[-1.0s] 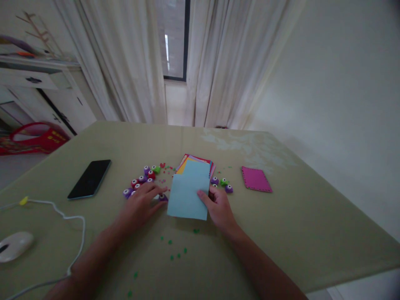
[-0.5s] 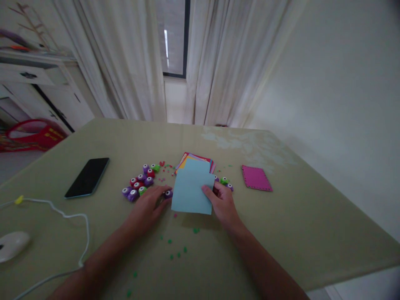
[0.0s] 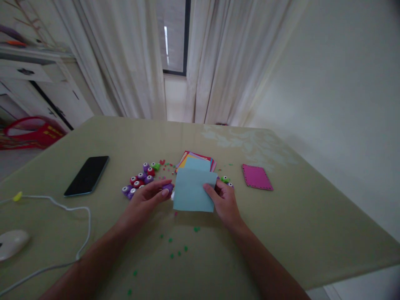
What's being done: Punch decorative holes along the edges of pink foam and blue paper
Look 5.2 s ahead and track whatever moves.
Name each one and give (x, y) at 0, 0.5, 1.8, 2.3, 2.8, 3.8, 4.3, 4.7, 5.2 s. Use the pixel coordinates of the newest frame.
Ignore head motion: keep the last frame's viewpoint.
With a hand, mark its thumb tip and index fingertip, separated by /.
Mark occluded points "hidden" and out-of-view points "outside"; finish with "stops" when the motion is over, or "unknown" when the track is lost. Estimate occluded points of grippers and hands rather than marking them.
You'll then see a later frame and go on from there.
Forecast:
light blue paper sheet: (195, 191) (196, 191) (196, 191) (195, 190) (180, 175) (176, 183) (176, 181) (172, 181) (177, 179)
purple craft punch: (168, 190) (170, 193) (175, 202) (175, 205) (177, 197) (184, 202) (187, 202) (191, 200) (197, 194)
left hand: (169, 189)/(171, 181) (169, 192)/(174, 186) (177, 203)/(176, 196) (177, 206)/(178, 199) (179, 197)/(179, 189) (180, 196)/(183, 194) (181, 197)/(182, 199) (181, 199)/(177, 203) (176, 203)/(166, 172)
right hand: (204, 185)/(202, 185) (205, 185)/(204, 189) (204, 185)/(202, 186) (204, 185)/(202, 185) (188, 200)/(189, 190) (184, 204)/(187, 194) (187, 204)/(189, 188) (193, 199)/(193, 186) (199, 193)/(199, 182)

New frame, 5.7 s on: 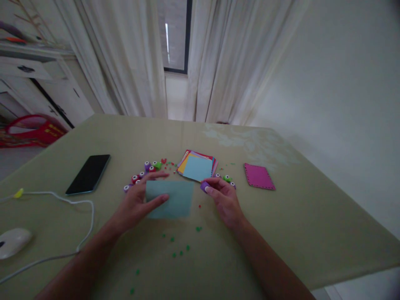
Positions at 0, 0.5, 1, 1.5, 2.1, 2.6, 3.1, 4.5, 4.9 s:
light blue paper sheet: (170, 199) (171, 225) (171, 225) (167, 220) (170, 214) (172, 209) (173, 206) stops
purple craft punch: (205, 187) (197, 199) (195, 204) (191, 216) stops
left hand: (168, 194)/(163, 193) (176, 209)/(169, 213) (177, 208)/(175, 209) (176, 206)/(170, 205) (175, 218)/(180, 201) (176, 222)/(184, 203) (174, 218)/(184, 205) stops
right hand: (206, 188)/(206, 182) (197, 195)/(194, 192) (193, 205)/(191, 197) (188, 220)/(187, 204) (186, 219)/(189, 205) (195, 223)/(189, 212) stops

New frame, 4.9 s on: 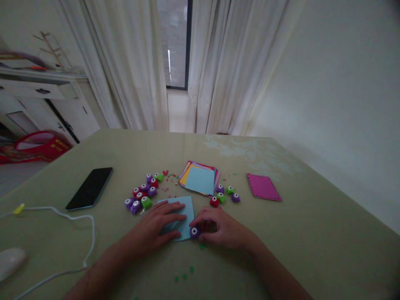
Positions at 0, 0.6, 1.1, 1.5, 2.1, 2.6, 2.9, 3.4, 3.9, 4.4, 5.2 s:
purple craft punch: (195, 232) (196, 234) (195, 233) (194, 234) (193, 234) (192, 234) (193, 234) (193, 234) (194, 235) (203, 225) hidden
left hand: (177, 232)/(186, 218) (191, 235)/(195, 233) (191, 239)/(194, 218) (188, 240)/(195, 219) (187, 240)/(195, 221) (191, 239)/(197, 222) (194, 233)/(196, 233) (192, 232)/(194, 235) (180, 222)/(184, 209) (179, 232)/(185, 209) (180, 235)/(185, 209)
right hand: (198, 242)/(190, 227) (201, 240)/(195, 233) (199, 242)/(193, 234) (197, 241)/(192, 235) (196, 242)/(190, 236) (195, 241)/(192, 237) (195, 241)/(194, 236) (191, 241)/(193, 237) (190, 245)/(191, 236) (202, 231)/(203, 229) (194, 223)/(195, 218)

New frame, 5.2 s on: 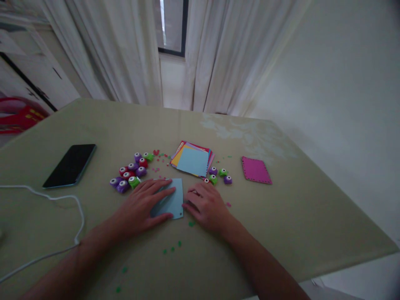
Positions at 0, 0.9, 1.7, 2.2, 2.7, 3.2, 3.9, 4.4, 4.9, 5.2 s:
green craft punch: (134, 182) (143, 182) (192, 195) (189, 198) (190, 196) (190, 192) (189, 193) (189, 199) (187, 202) (185, 200)
left hand: (171, 212)/(176, 189) (144, 182)/(148, 175) (169, 214)/(173, 186) (172, 216)/(177, 187) (172, 209)/(174, 184) (172, 207)/(174, 183) unknown
right hand: (184, 202)/(186, 198) (194, 185)/(192, 181) (187, 201)/(184, 191) (191, 201)/(186, 194) (191, 200)/(188, 192) (191, 196)/(189, 189) (191, 198)/(188, 191) (191, 203)/(188, 197) (190, 205)/(187, 198) (187, 204)/(184, 196)

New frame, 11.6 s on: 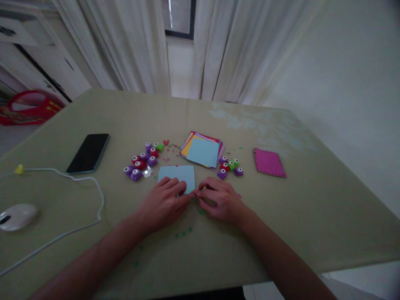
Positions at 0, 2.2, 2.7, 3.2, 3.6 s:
left hand: (186, 199)/(193, 196) (183, 200)/(189, 179) (183, 200)/(189, 180) (168, 175)/(169, 168) (154, 174)/(154, 175)

